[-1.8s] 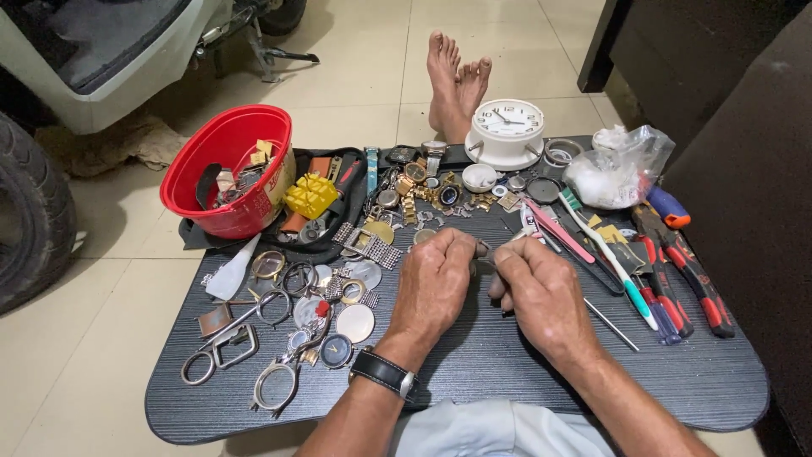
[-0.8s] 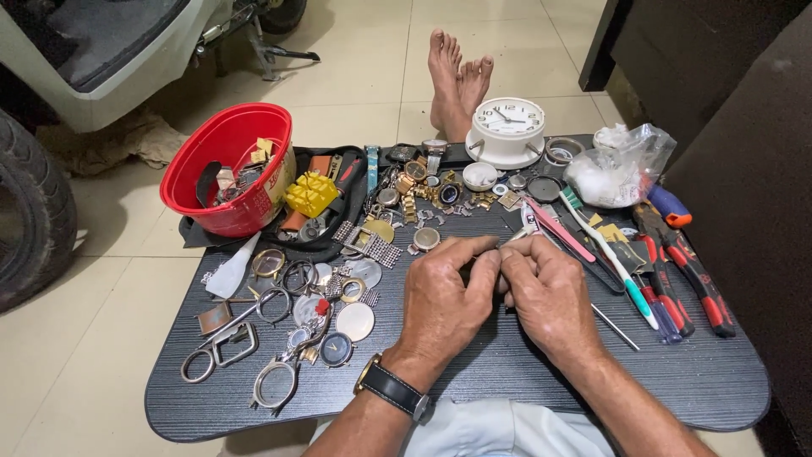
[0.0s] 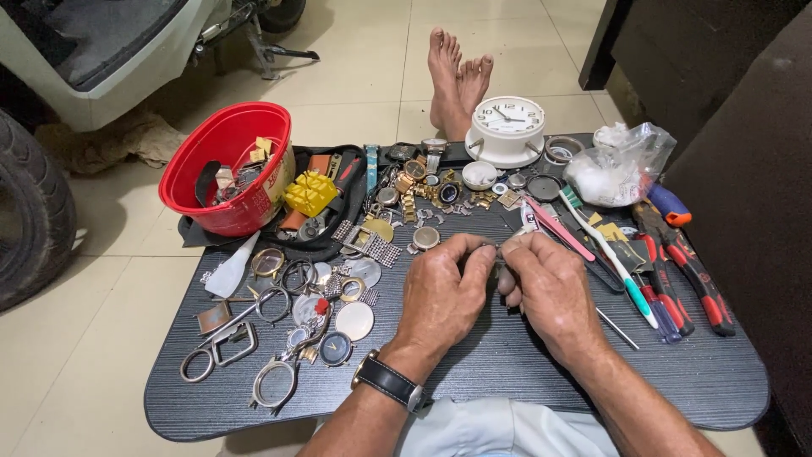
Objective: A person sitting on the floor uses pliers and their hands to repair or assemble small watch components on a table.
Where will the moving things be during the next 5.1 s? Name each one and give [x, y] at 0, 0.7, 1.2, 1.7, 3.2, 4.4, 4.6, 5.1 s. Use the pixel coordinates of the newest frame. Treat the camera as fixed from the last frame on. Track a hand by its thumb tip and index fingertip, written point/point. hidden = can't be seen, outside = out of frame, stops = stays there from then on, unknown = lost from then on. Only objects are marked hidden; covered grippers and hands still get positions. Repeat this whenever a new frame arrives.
left hand: [485, 254]/[495, 251] [481, 252]/[493, 262] [480, 247]/[486, 270] [478, 248]/[481, 274] [475, 250]/[489, 260] stops

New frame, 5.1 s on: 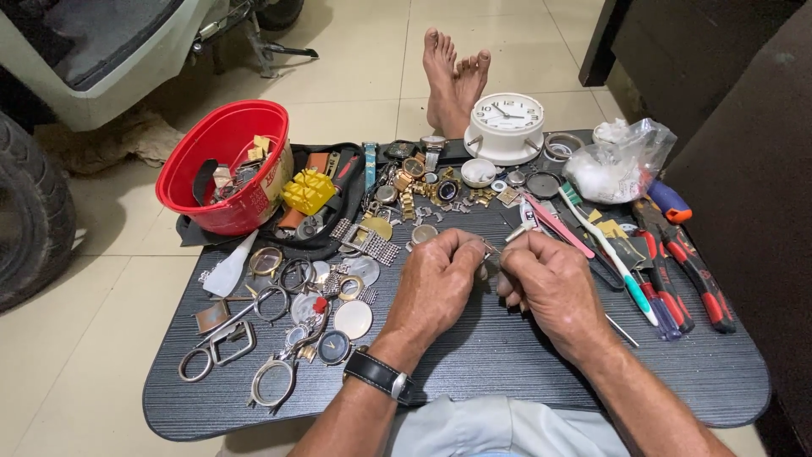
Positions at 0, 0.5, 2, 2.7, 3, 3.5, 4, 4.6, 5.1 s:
silver metal watch band: [486, 263] [488, 267] [471, 251] [472, 250] [472, 251] [471, 259] [477, 255] stops
left hand: [476, 250]/[490, 260] [481, 253]/[491, 259] [458, 238]/[472, 242] [455, 240]/[468, 244] [456, 240]/[469, 246] [453, 242]/[468, 247] [461, 243]/[474, 251] stops
right hand: [503, 260]/[500, 271] [498, 257]/[495, 266] [511, 216]/[504, 222] [478, 211]/[476, 210] [467, 213]/[472, 216] [480, 194]/[484, 191] [485, 231]/[484, 214] [481, 240]/[479, 222] [481, 242]/[478, 227]

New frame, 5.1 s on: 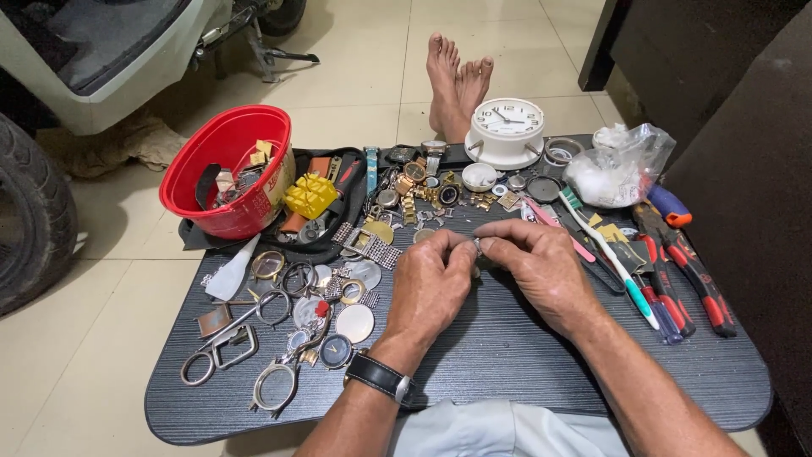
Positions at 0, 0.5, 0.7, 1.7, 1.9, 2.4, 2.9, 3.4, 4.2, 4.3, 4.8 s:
silver metal watch band: [477, 260] [475, 260] [475, 260] [469, 253] [471, 253] [465, 252] stops
red and black pliers: [675, 264] [675, 264] [675, 264] [675, 264] [675, 264] [675, 264] [675, 264] [675, 264] [675, 264] [656, 235] [649, 253]
left hand: [464, 252]/[476, 258] [462, 250]/[470, 258] [462, 250]/[471, 257] [454, 247]/[465, 257] [458, 249]/[469, 259] [451, 242]/[463, 250] [449, 239]/[463, 247] [451, 238]/[464, 248] [459, 240]/[467, 249] stops
right hand: [481, 246]/[478, 232] [479, 250]/[472, 236] [480, 253]/[473, 237] [482, 255]/[483, 233] [479, 247]/[482, 230] [483, 251]/[486, 234] [479, 248]/[471, 259] [507, 233]/[496, 236] [638, 245]/[676, 230] [644, 245]/[683, 230] [644, 243]/[680, 234]

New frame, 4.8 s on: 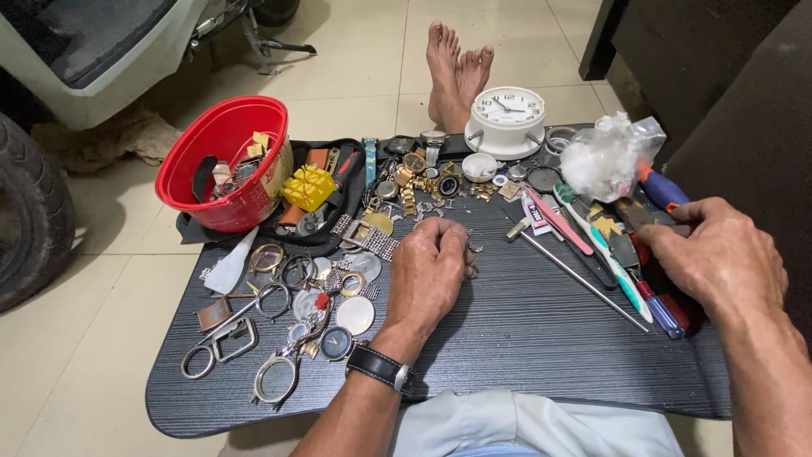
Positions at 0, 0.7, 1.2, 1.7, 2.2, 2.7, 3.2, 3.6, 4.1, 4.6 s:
silver metal watch band: [467, 242] [468, 245] [464, 237] [449, 216] [451, 216] [454, 221] stops
red and black pliers: [655, 245] [666, 250] [695, 211] [538, 292] [537, 299] [538, 297] [541, 299] [544, 299] [541, 297] [535, 299]
left hand: [462, 234]/[470, 241] [463, 236]/[471, 242] [455, 231]/[466, 239] [437, 210]/[449, 220] [440, 213]/[450, 221] [443, 216]/[454, 228] stops
right hand: [649, 235]/[686, 226] [643, 237]/[683, 245] [726, 178]/[664, 159] [516, 265]/[512, 287] [522, 291]/[513, 319] [525, 293]/[527, 306] [529, 289]/[529, 308] [529, 284]/[531, 289] [515, 270]/[520, 295] [504, 284]/[520, 306]

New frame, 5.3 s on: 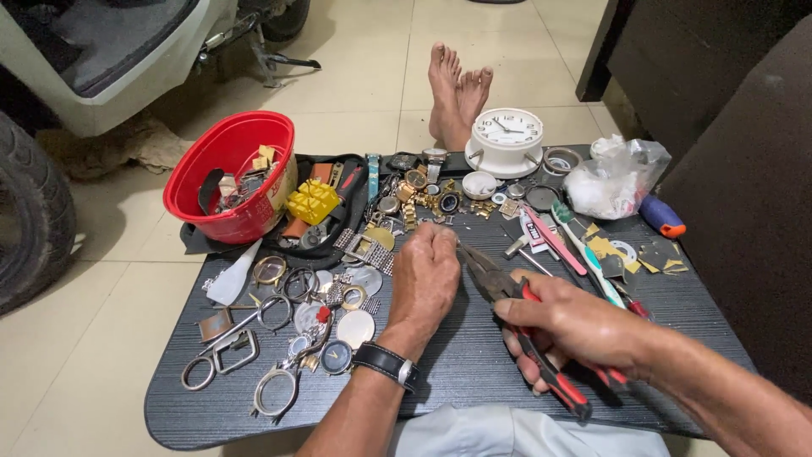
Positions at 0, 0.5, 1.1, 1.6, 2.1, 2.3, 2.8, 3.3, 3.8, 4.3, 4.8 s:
silver metal watch band: [457, 244] [457, 244] [456, 244] [454, 247] [452, 247] [454, 240] [442, 231] [457, 248] [465, 258] [461, 256] [451, 242]
red and black pliers: [529, 322] [529, 322] [528, 325] [526, 329] [520, 331] [534, 329] [535, 299] [552, 276] [583, 296] stops
left hand: [446, 235]/[456, 249] [447, 236]/[455, 250] [447, 235]/[457, 250] [446, 234]/[456, 246] [444, 237]/[457, 251] [447, 232]/[457, 246] [436, 229]/[447, 240] [454, 241]/[455, 232] [455, 247]/[468, 249] [448, 246]/[463, 249] [436, 235]/[447, 236]
right hand: [500, 307]/[510, 319] [501, 310]/[515, 336] [500, 308]/[512, 327] [497, 314]/[507, 327] [492, 319]/[497, 328] [504, 317]/[507, 325] [522, 316]/[528, 288] [538, 285]/[560, 252] [491, 253]/[477, 237] [477, 249]/[477, 238] [481, 270]/[484, 270]

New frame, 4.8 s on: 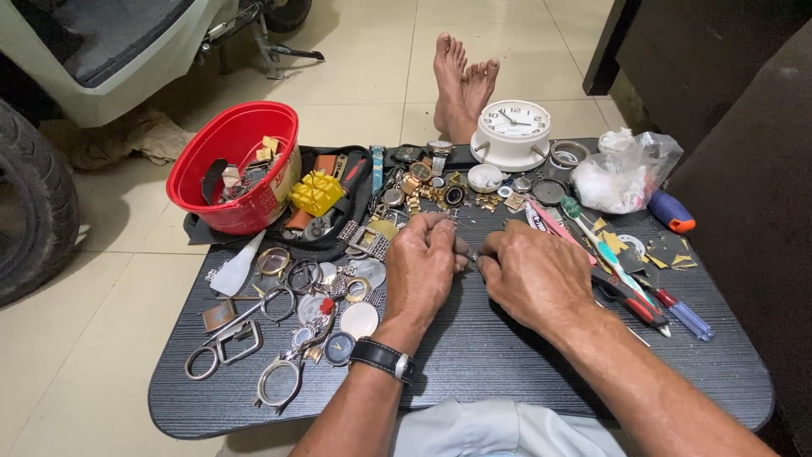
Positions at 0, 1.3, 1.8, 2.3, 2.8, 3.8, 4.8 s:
silver metal watch band: [457, 234] [475, 241] [474, 246] [470, 248] [468, 248] [462, 245] [460, 240]
red and black pliers: [608, 287] [608, 287] [608, 287] [608, 287] [608, 287] [562, 267] [623, 250]
left hand: [442, 226]/[452, 227] [467, 239]/[477, 242] [467, 242]/[477, 242] [462, 244]/[469, 249] [460, 241]/[466, 249] [457, 232]/[461, 244] [449, 231]/[459, 240]
right hand: [487, 262]/[489, 262] [487, 239]/[481, 226] [485, 244]/[483, 229] [481, 249]/[477, 233] [479, 247]/[475, 240] [540, 276]/[555, 241] [550, 272]/[556, 276]

